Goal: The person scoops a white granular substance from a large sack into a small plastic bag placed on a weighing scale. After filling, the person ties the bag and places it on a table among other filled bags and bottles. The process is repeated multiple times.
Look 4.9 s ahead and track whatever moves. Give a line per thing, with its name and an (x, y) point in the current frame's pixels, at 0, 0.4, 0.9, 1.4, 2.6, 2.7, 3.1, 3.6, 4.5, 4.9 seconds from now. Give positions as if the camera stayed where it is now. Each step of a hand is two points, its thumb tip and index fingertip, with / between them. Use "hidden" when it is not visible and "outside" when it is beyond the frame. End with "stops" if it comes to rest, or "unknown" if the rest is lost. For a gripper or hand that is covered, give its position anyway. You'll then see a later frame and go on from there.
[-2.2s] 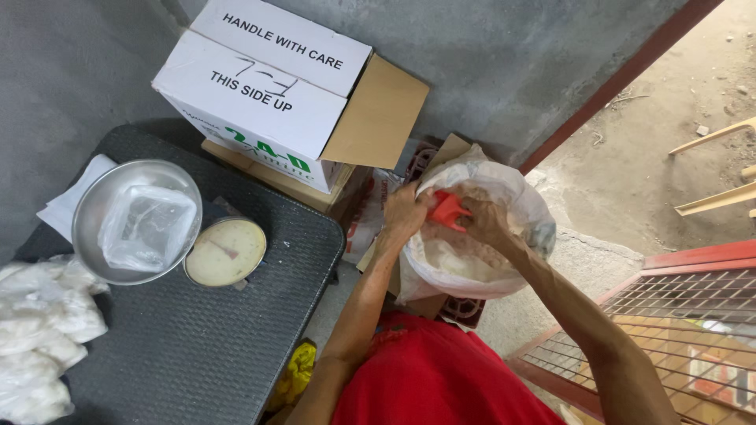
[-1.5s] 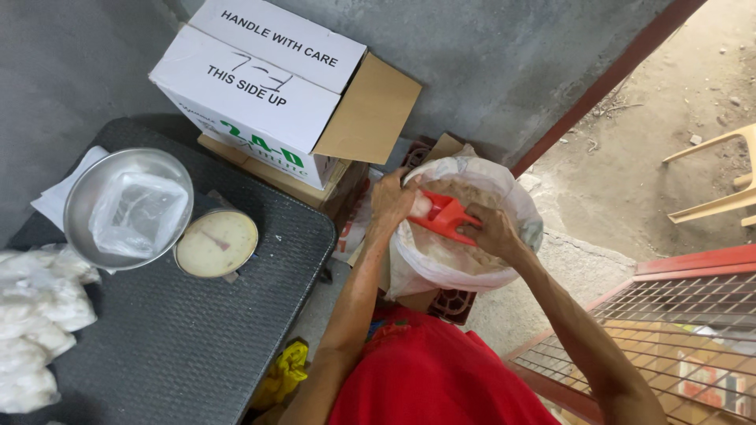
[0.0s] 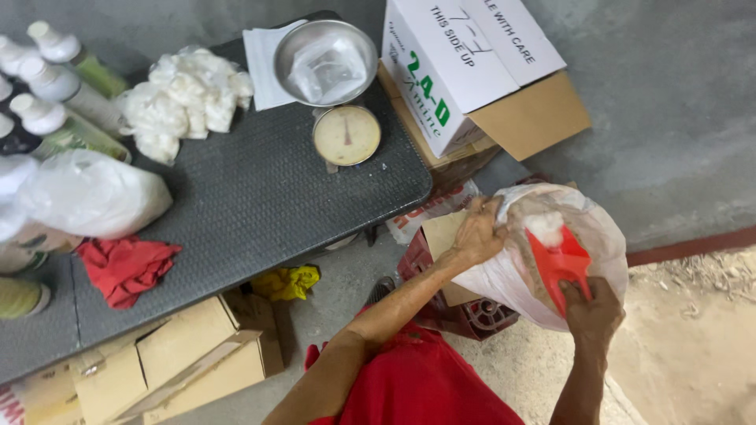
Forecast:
red plastic scoop: (559, 260) (604, 262) (549, 191) (401, 89) (353, 35) (346, 33) (362, 38) (365, 39) (582, 293) (593, 289)
small clear plastic bag: (328, 68) (328, 68) (328, 68) (346, 63) (355, 75) (355, 76) (355, 73) (344, 63) (337, 61) (337, 61)
left hand: (505, 228)/(498, 196) (487, 212)/(494, 191) (374, 117)/(379, 98) (330, 63)/(327, 46) (333, 50)/(336, 46) (333, 50)/(336, 45) (331, 45)/(335, 37) (322, 43)/(316, 19) (525, 215)/(517, 177) (501, 266)/(510, 221)
right hand: (565, 284)/(580, 286) (610, 293)/(621, 298) (561, 223)/(571, 227) (414, 109)/(423, 102) (372, 26)/(364, 27) (367, 28)/(349, 21) (380, 38)/(368, 33) (383, 53)/(388, 29) (578, 312)/(604, 312) (590, 304)/(601, 298)

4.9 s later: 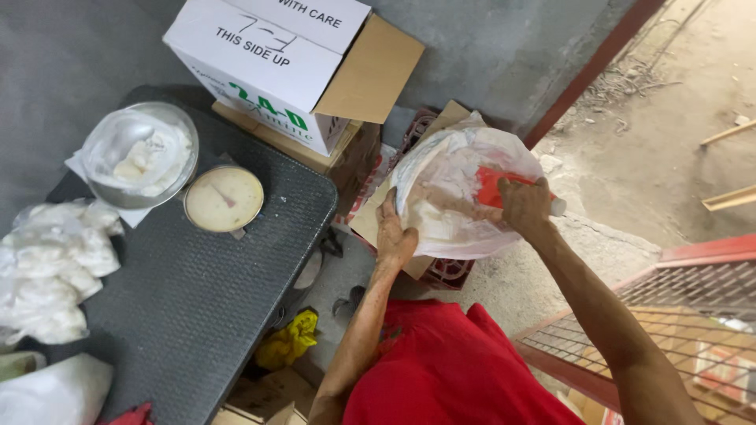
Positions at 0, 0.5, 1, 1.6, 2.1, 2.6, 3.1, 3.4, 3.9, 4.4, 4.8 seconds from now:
red plastic scoop: (495, 187) (450, 194) (454, 188) (474, 177) (481, 176) (501, 158) (426, 135) (287, 140) (175, 134) (127, 134) (135, 136)
small clear plastic bag: (138, 153) (138, 153) (138, 153) (138, 153) (138, 153) (138, 153) (138, 153) (138, 153) (153, 148) (147, 150) (150, 152)
left hand: (407, 229)/(387, 187) (411, 223)/(392, 182) (403, 223)/(384, 184) (394, 199)/(364, 178) (419, 191)/(410, 178) (389, 205)/(362, 178) (277, 205)/(241, 189) (129, 210)/(87, 201) (116, 150)/(106, 147) (96, 143)/(109, 138) (98, 145)/(109, 139)
right hand: (501, 200)/(505, 189) (461, 204)/(464, 187) (473, 199)/(478, 185) (494, 192)/(502, 186) (498, 195)/(510, 190) (508, 171)/(521, 166) (444, 154)/(455, 150) (299, 154)/(307, 138) (166, 141)/(168, 120) (117, 146)/(107, 130) (127, 140)/(125, 133)

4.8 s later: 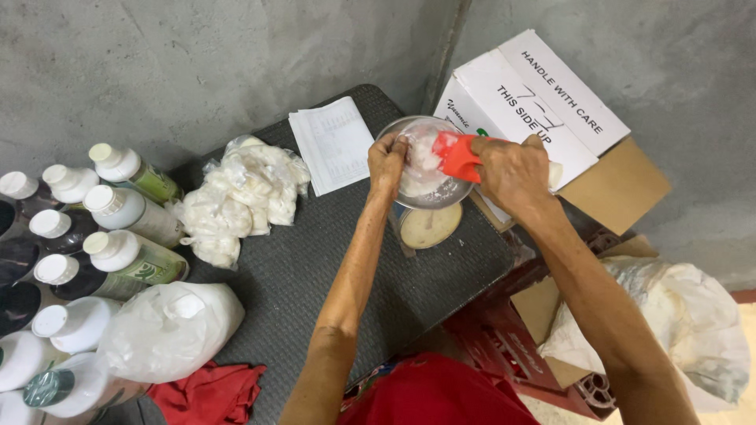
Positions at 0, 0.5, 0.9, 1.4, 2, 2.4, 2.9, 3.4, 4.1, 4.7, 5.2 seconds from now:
red plastic scoop: (456, 155) (480, 158) (642, 217) (676, 334) (653, 312) stops
small clear plastic bag: (422, 163) (415, 161) (415, 160) (415, 160) (415, 160) (415, 160) (415, 160) (424, 151) (367, 205) (353, 271) (354, 274)
left hand: (404, 140)/(409, 138) (391, 145)/(376, 128) (511, 218)/(503, 195) (667, 346)/(678, 321) (607, 329)/(594, 300) (488, 276)/(476, 255) (398, 199)/(380, 181) (403, 141)/(397, 142) (323, 191)/(330, 188) (322, 269)/(327, 268) (313, 257)/(323, 265)
right hand: (477, 164)/(481, 158) (505, 179)/(520, 169) (683, 260)/(701, 260) (700, 343)/(715, 335) (661, 311)/(657, 291) (541, 268)/(538, 236) (473, 179)/(484, 148) (435, 137)/(438, 116) (389, 169)/(383, 165) (371, 240)/(370, 236) (380, 243)/(376, 246)

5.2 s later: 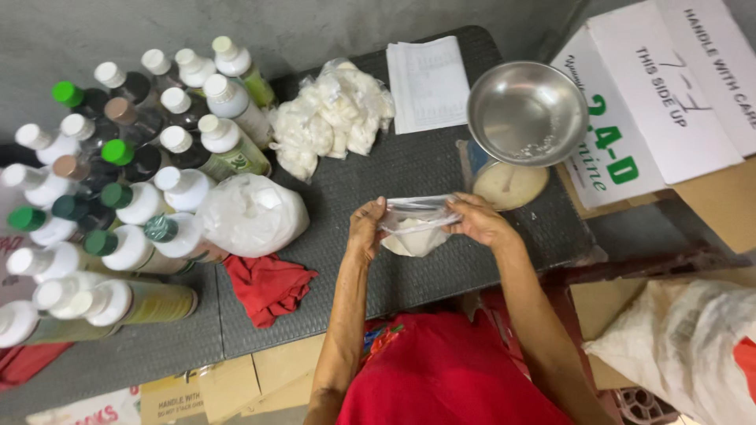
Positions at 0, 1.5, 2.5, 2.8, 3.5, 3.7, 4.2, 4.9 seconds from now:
round steel weighing bowl: (527, 114) (527, 114) (533, 100) (441, 133) (408, 162) (410, 162) (413, 161) (418, 163)
left hand: (381, 198)/(388, 208) (403, 200)/(414, 206) (490, 148)/(458, 116) (414, 175)/(404, 160) (383, 202)/(371, 175) (383, 203)/(372, 175) (385, 199)/(374, 174) (377, 184)/(379, 170)
right hand: (450, 200)/(444, 202) (451, 203)/(447, 208) (568, 141)/(581, 125) (492, 159)/(505, 127) (432, 179)/(418, 160) (430, 148)/(409, 119) (430, 162)/(419, 133) (427, 203)/(407, 200)

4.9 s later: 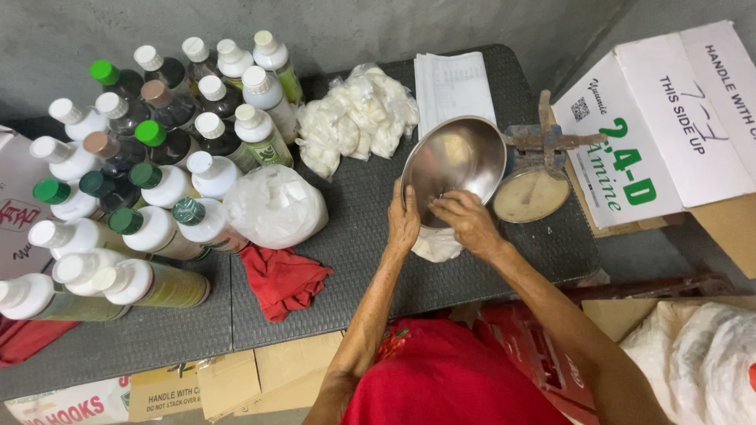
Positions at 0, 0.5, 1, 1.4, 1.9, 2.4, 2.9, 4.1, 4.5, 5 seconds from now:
small clear plastic bag: (437, 244) (437, 244) (437, 244) (445, 240) (445, 240) (443, 238) (448, 236) (446, 236) (447, 238) (469, 227)
round steel weighing bowl: (454, 170) (453, 167) (465, 175) (478, 183) (472, 184) (464, 182) (462, 176) (463, 184) (439, 162) (559, 131)
left hand: (409, 186)/(410, 173) (410, 188)/(408, 173) (425, 196)/(420, 175) (428, 219)/(436, 184) (421, 219)/(430, 184) (415, 216)/(422, 181) (417, 206)/(415, 182) (413, 220)/(419, 184) (407, 191)/(397, 177) (516, 148)/(498, 143)
right hand: (453, 210)/(435, 205) (451, 209)/(439, 191) (474, 207)/(460, 189) (461, 217)/(452, 204) (467, 218)/(460, 209) (459, 226)/(461, 219) (443, 219)/(432, 207) (460, 230)/(453, 223) (461, 241)/(456, 222) (593, 163)/(607, 147)

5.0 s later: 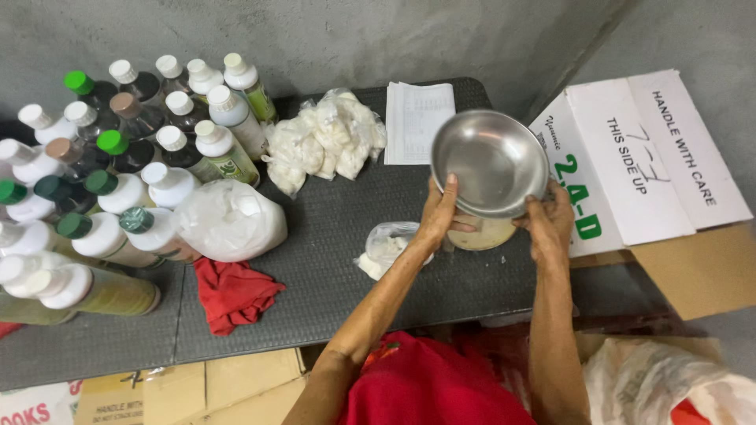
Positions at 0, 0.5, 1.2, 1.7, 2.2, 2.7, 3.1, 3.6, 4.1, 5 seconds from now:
small clear plastic bag: (387, 249) (387, 249) (393, 245) (381, 235) (401, 233) (399, 242) (347, 284) (350, 286) (405, 313) (366, 327)
round steel weighing bowl: (489, 163) (508, 162) stops
left hand: (451, 177)/(442, 171) (405, 208)/(400, 195) (385, 226)/(387, 225) (376, 217)/(377, 214) (389, 220)/(392, 213) (385, 270)/(385, 241) (373, 294)/(368, 254) (376, 291)/(378, 280) (381, 302)/(376, 282) (376, 294)/(376, 285)
right hand: (529, 195)/(545, 180) (543, 191)/(555, 182) (410, 227)/(411, 224) (449, 219)/(449, 211) (388, 272)/(402, 231) (383, 255)/(391, 237) (354, 281)/(360, 269) (348, 276)/(346, 269) (363, 312)/(351, 280) (409, 291)/(403, 299)

